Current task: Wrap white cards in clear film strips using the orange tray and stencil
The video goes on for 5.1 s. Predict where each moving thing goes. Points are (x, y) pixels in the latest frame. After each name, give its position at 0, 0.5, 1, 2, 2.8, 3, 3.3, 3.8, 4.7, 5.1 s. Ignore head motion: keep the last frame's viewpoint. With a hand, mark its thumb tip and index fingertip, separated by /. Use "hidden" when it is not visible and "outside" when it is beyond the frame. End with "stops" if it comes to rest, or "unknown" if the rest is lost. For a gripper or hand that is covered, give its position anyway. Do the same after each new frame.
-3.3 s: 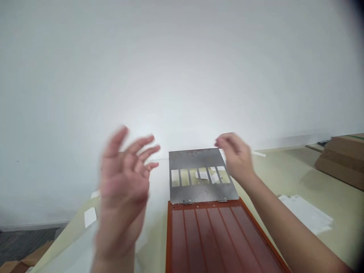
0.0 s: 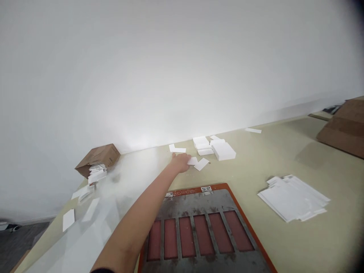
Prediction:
small stack of white cards: hidden (186, 160) (147, 193) (147, 198) (145, 196) stops
white card: hidden hidden hidden hidden (153, 224) (148, 242) (150, 243) (151, 244) (154, 243) (154, 242)

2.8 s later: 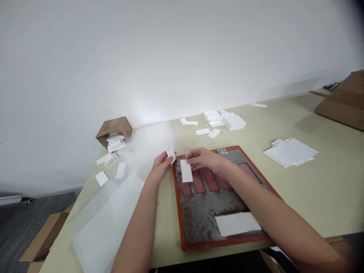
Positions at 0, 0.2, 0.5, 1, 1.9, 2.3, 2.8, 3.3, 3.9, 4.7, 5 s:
white card: (186, 171) (185, 181) (185, 182) stops
white card: hidden hidden hidden hidden hidden hidden hidden (180, 160) (180, 161) (198, 180) (198, 180)
left hand: (174, 157)/(175, 153) (174, 157)/(175, 153) (174, 157)/(175, 153) (175, 157)/(176, 154) (175, 157)/(176, 153) (175, 157)/(176, 154) (178, 160)/(180, 154) (177, 161)/(179, 153) (179, 163)/(181, 155) (177, 159)/(178, 155) (177, 159)/(178, 155)
right hand: (184, 163)/(187, 161) (182, 173)/(185, 170) (182, 175)/(185, 171) (183, 175)/(185, 173) (186, 175)/(187, 175) (187, 175)/(186, 174) (187, 158)/(181, 150) (186, 155)/(182, 151) (182, 157)/(181, 151) (195, 172)/(196, 170) (196, 174)/(197, 170)

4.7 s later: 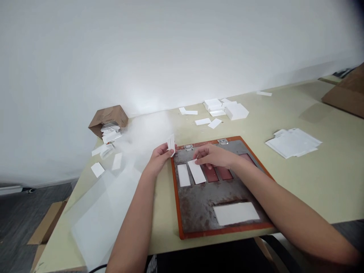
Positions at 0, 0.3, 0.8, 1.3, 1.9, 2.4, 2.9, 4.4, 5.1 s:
small stack of white cards: (171, 145) (171, 145) (171, 144) (172, 144) (172, 144) (179, 150) (182, 152) (175, 146) (174, 146)
left hand: (174, 150)/(176, 145) (174, 150)/(176, 145) (175, 150)/(176, 145) (175, 149)/(176, 145) (174, 149)/(176, 145) (180, 158)/(182, 147) (181, 160)/(185, 150) (177, 153)/(179, 145) (177, 153)/(179, 145)
right hand: (193, 163)/(194, 160) (194, 164)/(195, 161) (195, 165)/(197, 161) (196, 164)/(198, 162) (198, 166)/(197, 162) (190, 151)/(184, 143) (190, 149)/(188, 148) (209, 160)/(211, 159) (210, 160)/(209, 158)

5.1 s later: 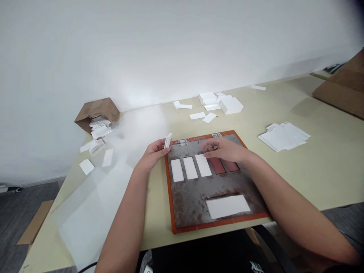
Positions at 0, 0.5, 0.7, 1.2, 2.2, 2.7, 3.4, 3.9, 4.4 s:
small stack of white cards: (168, 141) (168, 141) (168, 141) (168, 141) (180, 148) (179, 143) (184, 143) (187, 144) (187, 145)
white card: hidden hidden hidden hidden (184, 148) (204, 152) (217, 161) stops
left hand: (170, 148)/(172, 140) (171, 148)/(172, 140) (170, 148)/(172, 140) (171, 149)/(173, 141) (182, 159)/(186, 147) (182, 152)/(180, 141) (184, 150)/(182, 141) stops
right hand: (204, 155)/(203, 153) (201, 157)/(203, 159) (201, 157)/(203, 159) (200, 155)/(200, 155) (189, 146)/(188, 143) (210, 144)/(210, 142) (216, 152)/(218, 151) stops

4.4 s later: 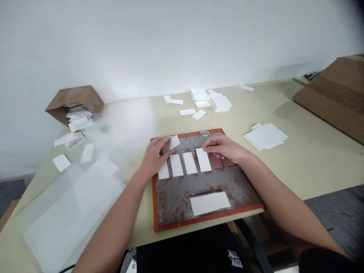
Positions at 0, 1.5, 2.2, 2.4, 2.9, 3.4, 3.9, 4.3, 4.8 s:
small stack of white cards: (174, 142) (174, 142) (174, 142) (175, 142) (175, 143) (175, 142) (175, 143) (190, 151) (194, 154)
left hand: (171, 149)/(172, 139) (172, 150)/(172, 139) (172, 150)/(172, 139) (172, 150)/(172, 139) (172, 150)/(172, 140) (172, 150)/(172, 140) (172, 150)/(172, 140) (190, 160)/(190, 147) (197, 165)/(199, 152)
right hand: (203, 151)/(205, 149) (202, 151)/(205, 149) (202, 150)/(204, 150) (202, 151)/(204, 150) (200, 152)/(203, 152) (199, 153)/(202, 152) (201, 154)/(202, 152) (203, 152)/(198, 144) (202, 154)/(195, 144)

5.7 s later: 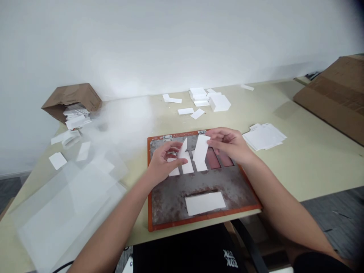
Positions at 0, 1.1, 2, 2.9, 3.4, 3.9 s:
white card: (201, 148) (213, 157) stops
white card: (183, 149) (182, 149) (182, 149) (182, 149) (182, 150) (188, 155)
right hand: (207, 144)/(205, 139) (213, 150)/(212, 147) (212, 151)/(211, 150) (219, 159)/(215, 150) (218, 160)/(214, 150) (208, 150)/(203, 144)

